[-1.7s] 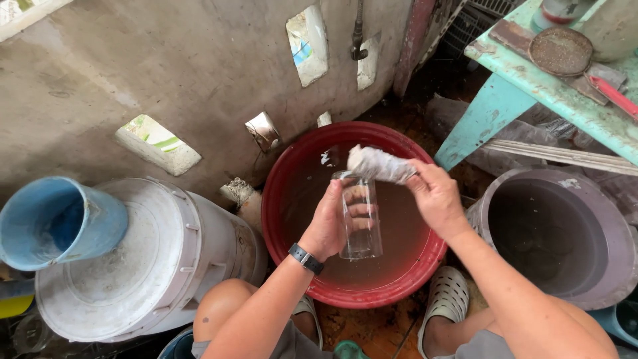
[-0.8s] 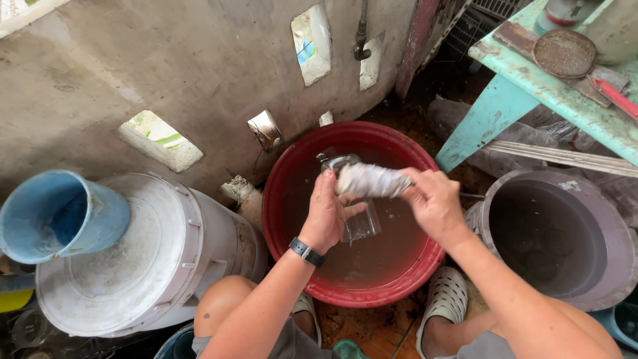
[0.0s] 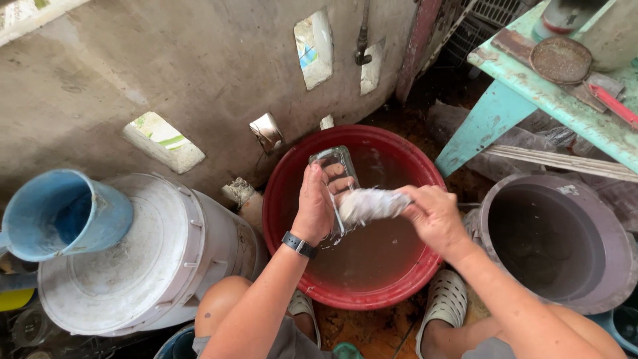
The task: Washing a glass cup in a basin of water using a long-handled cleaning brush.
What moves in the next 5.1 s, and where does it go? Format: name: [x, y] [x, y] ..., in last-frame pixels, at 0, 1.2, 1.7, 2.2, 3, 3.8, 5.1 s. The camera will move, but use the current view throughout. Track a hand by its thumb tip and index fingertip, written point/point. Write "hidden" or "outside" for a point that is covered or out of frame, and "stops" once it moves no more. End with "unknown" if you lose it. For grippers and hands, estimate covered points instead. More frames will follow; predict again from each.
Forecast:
clear drinking glass: [337, 186] [352, 200] [344, 191] [336, 190] [347, 195] [364, 209] [337, 185]
cloth-wrapped long-handled cleaning brush: [399, 202] [373, 202] [377, 223] [405, 206] [411, 188] [400, 179] [384, 216]
left hand: [314, 165]/[324, 157] [323, 175]/[340, 169] [325, 171]/[331, 164] [317, 167]/[325, 159] [313, 172]/[329, 161] [334, 180]/[351, 173] [313, 168]/[317, 160]
right hand: [396, 212]/[392, 194] [371, 213]/[368, 193] [377, 235]/[377, 210] [403, 214]/[400, 193] [409, 197]/[408, 179] [396, 185]/[398, 167] [381, 228]/[381, 201]

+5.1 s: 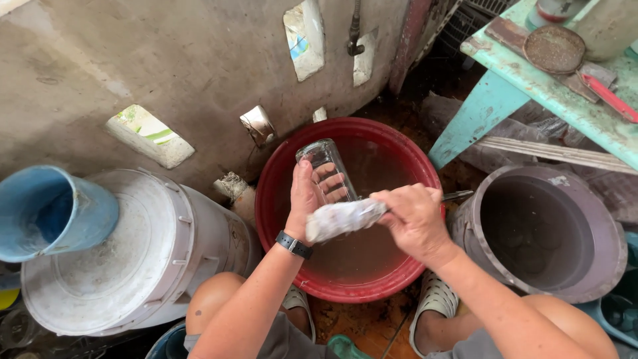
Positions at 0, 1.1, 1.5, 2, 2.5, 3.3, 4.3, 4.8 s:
clear drinking glass: [329, 179] [346, 200] [355, 211] [352, 208] [353, 209] [334, 188] [344, 190] [355, 207]
cloth-wrapped long-handled cleaning brush: [376, 210] [397, 182] [390, 181] [380, 190] [400, 170] [394, 201] [388, 204] [377, 207]
left hand: [305, 162]/[309, 154] [317, 172]/[338, 163] [331, 176]/[355, 169] [337, 182]/[351, 174] [331, 177]/[346, 171] [307, 163]/[322, 157] [314, 168]/[329, 157] [328, 178]/[347, 170]
right hand: [374, 223]/[373, 196] [392, 189]/[393, 169] [378, 188]/[382, 169] [375, 197]/[371, 174] [398, 179]/[397, 162] [393, 212]/[392, 187] [381, 215]/[377, 191] [374, 219]/[370, 195]

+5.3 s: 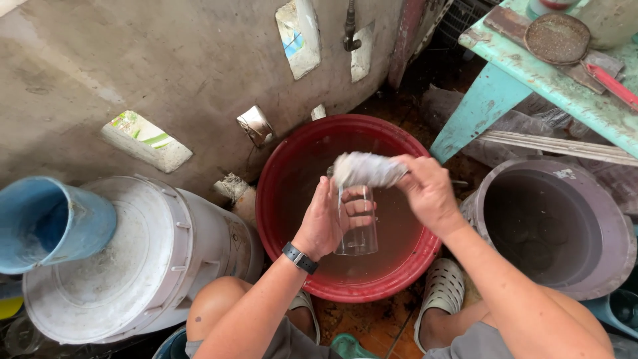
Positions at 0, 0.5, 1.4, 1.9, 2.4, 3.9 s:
clear drinking glass: [354, 211] [344, 199] [332, 188] stops
cloth-wrapped long-handled cleaning brush: [396, 173] [403, 174] [394, 199] [370, 220] [390, 209] [376, 220]
left hand: [322, 177]/[351, 170] [326, 173]/[341, 164] [307, 164]/[322, 154] [314, 163]/[312, 158] [313, 161]/[309, 157] [299, 168]/[318, 157]
right hand: [382, 179]/[386, 161] [404, 179]/[401, 162] [390, 209]/[386, 186] [368, 232]/[368, 206] [388, 219]/[387, 194] [375, 229]/[369, 202]

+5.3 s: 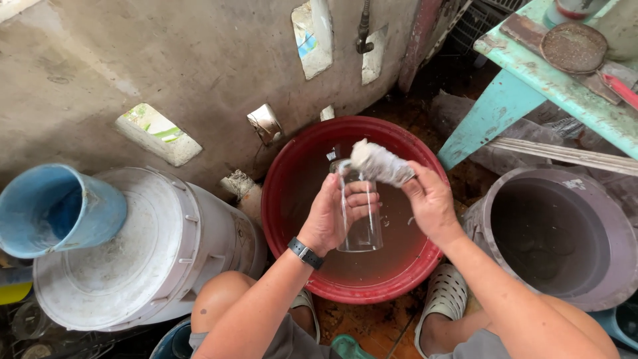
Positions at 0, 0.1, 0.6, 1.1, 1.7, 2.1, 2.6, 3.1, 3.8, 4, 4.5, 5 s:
clear drinking glass: [357, 205] [354, 203] [346, 192] [342, 194] [327, 179] [305, 163] [326, 171] [326, 174] [320, 171] [316, 179] [315, 181] [314, 173]
cloth-wrapped long-handled cleaning brush: [401, 175] [383, 206] [381, 216] [398, 196] [411, 179] [399, 197] [372, 206] [370, 199] [358, 215] [359, 213] [358, 206] [360, 197]
left hand: [331, 173]/[354, 167] [329, 172]/[354, 167] [321, 168]/[341, 158] [315, 165]/[341, 157] [293, 157]/[316, 148] [273, 151]/[277, 152] [296, 160]/[299, 155] [315, 163]/[302, 155] [310, 162]/[303, 150] [296, 174]/[317, 153] [281, 167]/[296, 153] [274, 161]/[296, 145]
right hand: [396, 180]/[397, 164] [379, 215]/[374, 192] [373, 228]/[373, 203] [387, 201]/[390, 187] [413, 179]/[411, 169] [397, 198]/[394, 186] [368, 224]/[368, 203] [383, 211]/[379, 194] [362, 223]/[350, 218] [366, 219]/[353, 216] [366, 215]/[360, 202] [364, 209]/[363, 188]

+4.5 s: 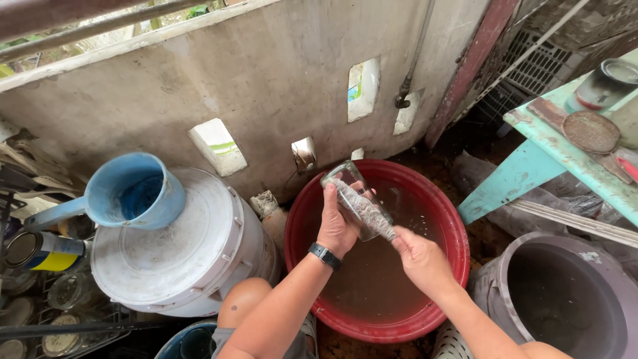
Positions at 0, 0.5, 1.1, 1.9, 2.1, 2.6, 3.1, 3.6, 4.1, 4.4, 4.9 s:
clear drinking glass: [357, 201] [356, 195] [356, 193] [356, 198] [358, 196] [356, 196] [358, 197] [353, 196] [362, 197] [337, 184] [335, 185]
cloth-wrapped long-handled cleaning brush: [389, 232] [393, 223] [388, 224] [382, 235] [392, 226] [389, 226] [395, 225] [390, 227] [398, 225] [389, 251] [550, 265]
left hand: [331, 184]/[342, 175] [324, 177]/[342, 169] [318, 178]/[351, 169] [325, 181]/[345, 169] [324, 183]/[342, 173] [316, 177]/[347, 173] [317, 185]/[345, 170] [317, 176]/[340, 171] [323, 181]/[348, 173] [305, 169]/[326, 165] [309, 170]/[326, 171]
right hand: [396, 242]/[391, 230] [396, 235]/[397, 216] [389, 238]/[393, 220] [392, 243]/[380, 239] [399, 239]/[402, 223] [395, 239]/[398, 220] [398, 237]/[402, 219] [394, 240]/[398, 223] [404, 239]/[405, 223] [399, 258]/[387, 253] [558, 272]/[551, 268]

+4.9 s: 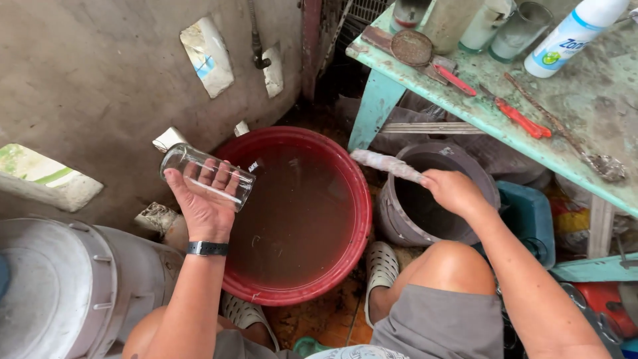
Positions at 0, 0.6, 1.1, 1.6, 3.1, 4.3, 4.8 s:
clear drinking glass: [207, 177] [241, 189] [260, 226] [260, 252] [274, 181] [329, 175] [465, 188]
cloth-wrapped long-handled cleaning brush: [417, 177] [423, 203] stops
left hand: [167, 171]/[193, 166] [216, 174]/[226, 178] [258, 208]/[243, 211] [247, 236]/[244, 256] [260, 178]/[243, 156] [304, 210]/[282, 161] [229, 216]/[208, 183]
right hand: [424, 180]/[419, 179] [422, 214]/[433, 200] [357, 223]/[347, 203] [337, 247]/[328, 233] [305, 207]/[301, 206] [332, 183]/[357, 146] [488, 187]/[491, 191]

